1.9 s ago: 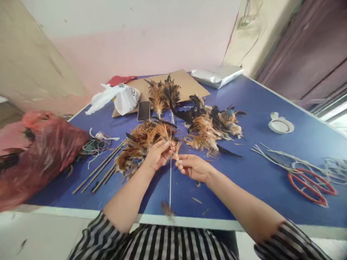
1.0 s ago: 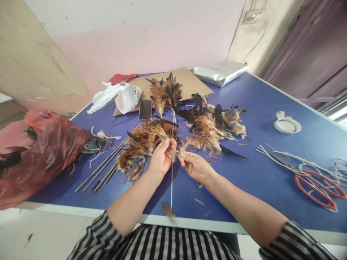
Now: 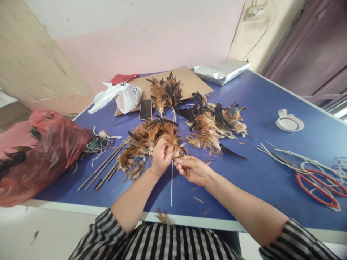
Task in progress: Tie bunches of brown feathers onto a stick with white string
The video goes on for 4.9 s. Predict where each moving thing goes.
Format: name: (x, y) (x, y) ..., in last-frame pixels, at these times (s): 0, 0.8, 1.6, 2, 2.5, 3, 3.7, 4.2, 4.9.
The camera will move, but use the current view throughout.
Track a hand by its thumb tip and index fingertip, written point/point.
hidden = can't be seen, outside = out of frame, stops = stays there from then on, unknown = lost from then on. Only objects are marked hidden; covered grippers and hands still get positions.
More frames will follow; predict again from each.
small bunch of brown feathers: (173, 143) (183, 144) (182, 142) (183, 142) (180, 143) (179, 142) (177, 142) (181, 145) (185, 144)
left hand: (173, 147)/(174, 146) (180, 149)/(182, 150) (184, 152)/(183, 156) (185, 154)/(184, 156) (185, 152)/(186, 152) (185, 155)/(186, 155) (183, 153)/(185, 152) (186, 156)/(188, 158) (189, 157)/(191, 160)
right hand: (177, 163)/(176, 160) (178, 160)/(181, 161) (186, 151)/(187, 154) (186, 152)/(186, 154) (186, 150)/(183, 151) (186, 152)/(183, 149) (185, 157)/(182, 146) (188, 153)/(188, 154) (188, 153)/(190, 154)

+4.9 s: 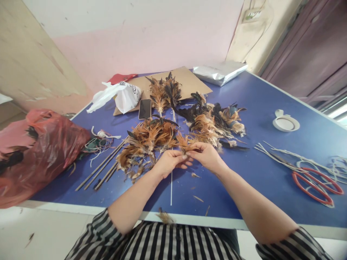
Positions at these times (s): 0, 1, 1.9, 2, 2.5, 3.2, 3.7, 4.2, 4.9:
small bunch of brown feathers: (185, 144) (188, 144) (181, 142) (182, 142) (182, 142) (182, 142) (176, 140) (188, 141) (186, 141)
left hand: (188, 157)/(190, 159) (188, 160)/(194, 163) (182, 152)/(185, 152) (183, 153)/(186, 154) (184, 153)/(187, 154) (183, 152)/(186, 153) (180, 149)/(183, 148) (187, 153)/(189, 158) (187, 155)/(190, 157)
right hand: (188, 153)/(189, 154) (188, 153)/(189, 158) (184, 158)/(184, 144) (184, 158)/(184, 145) (184, 158)/(184, 144) (185, 156)/(185, 144) (186, 155)/(181, 152) (187, 150)/(188, 153) (185, 150)/(186, 153)

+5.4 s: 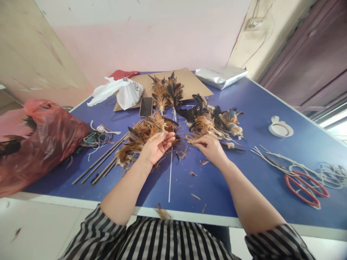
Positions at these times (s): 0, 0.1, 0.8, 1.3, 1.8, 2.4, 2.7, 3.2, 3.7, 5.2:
small bunch of brown feathers: (160, 126) (163, 126) (175, 135) (182, 139) (184, 140) (174, 134) (176, 135) (180, 136) (188, 131) (176, 131)
left hand: (165, 135)/(168, 133) (168, 136)/(171, 136) (179, 146)/(182, 145) (184, 150)/(185, 152) (186, 152)/(187, 155) (178, 145)/(180, 145) (180, 146)/(182, 146) (182, 146)/(185, 146) (192, 140)/(193, 139) (176, 144)/(180, 142)
right hand: (197, 144)/(194, 143) (192, 146)/(188, 145) (193, 143)/(194, 147) (186, 149)/(185, 150) (187, 149)/(187, 151) (200, 145)/(201, 146) (201, 147)/(200, 150) (200, 148)/(199, 150) (205, 140)/(206, 143) (204, 140)/(201, 129)

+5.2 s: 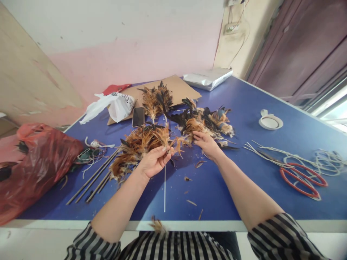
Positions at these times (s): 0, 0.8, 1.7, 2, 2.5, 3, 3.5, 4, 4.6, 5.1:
small bunch of brown feathers: (164, 138) (162, 144) (165, 148) (165, 149) (164, 149) (164, 151) (164, 153) (166, 149) (166, 150) (164, 147)
left hand: (166, 150)/(169, 149) (159, 154)/(159, 151) (162, 156)/(161, 153) (161, 157)/(157, 156) (162, 158)/(159, 156) (161, 159)/(156, 159) (161, 162)/(158, 159) (166, 159)/(163, 158) (166, 159)/(164, 158) (166, 158)/(166, 155)
right hand: (195, 143)/(192, 132) (194, 142)/(190, 137) (174, 159)/(173, 159) (177, 160)/(178, 161) (182, 157)/(176, 149) (181, 152)/(179, 151) (185, 146)/(186, 155) (177, 159)/(176, 159) (175, 162)/(176, 163) (173, 162)/(172, 163)

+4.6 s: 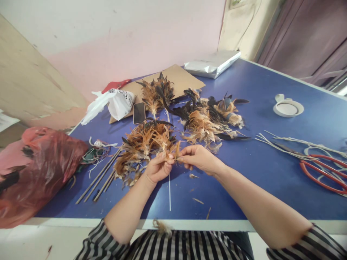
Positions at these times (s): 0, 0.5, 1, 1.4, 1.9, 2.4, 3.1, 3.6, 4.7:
small bunch of brown feathers: (168, 147) (166, 144) (166, 141) (162, 138) (168, 143) (167, 145) (168, 145) (169, 143) (176, 144)
left hand: (169, 156)/(166, 156) (169, 155)/(169, 152) (167, 152)/(167, 149) (161, 147)/(162, 144) (170, 153)/(171, 151) (169, 154)/(170, 152) (170, 154)/(171, 151) (173, 153)/(176, 149) (178, 157)/(181, 155)
right hand: (178, 159)/(179, 160) (176, 160)/(176, 161) (181, 152)/(184, 156) (197, 135)/(199, 136) (187, 143)/(185, 146) (193, 140)/(198, 143) (185, 152)/(183, 150) stops

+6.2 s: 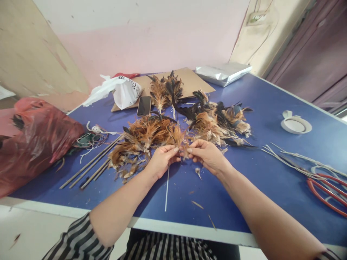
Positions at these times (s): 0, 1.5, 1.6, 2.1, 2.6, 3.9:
left hand: (181, 149)/(183, 149) (182, 152)/(182, 155) (181, 151)/(181, 154) (184, 152)/(183, 156) (181, 151)/(180, 154) (185, 155)/(186, 157)
right hand: (188, 150)/(192, 149) (191, 144)/(191, 139) (192, 142)/(192, 141) (186, 148)/(187, 149) (192, 145)/(197, 150) (185, 149)/(189, 153)

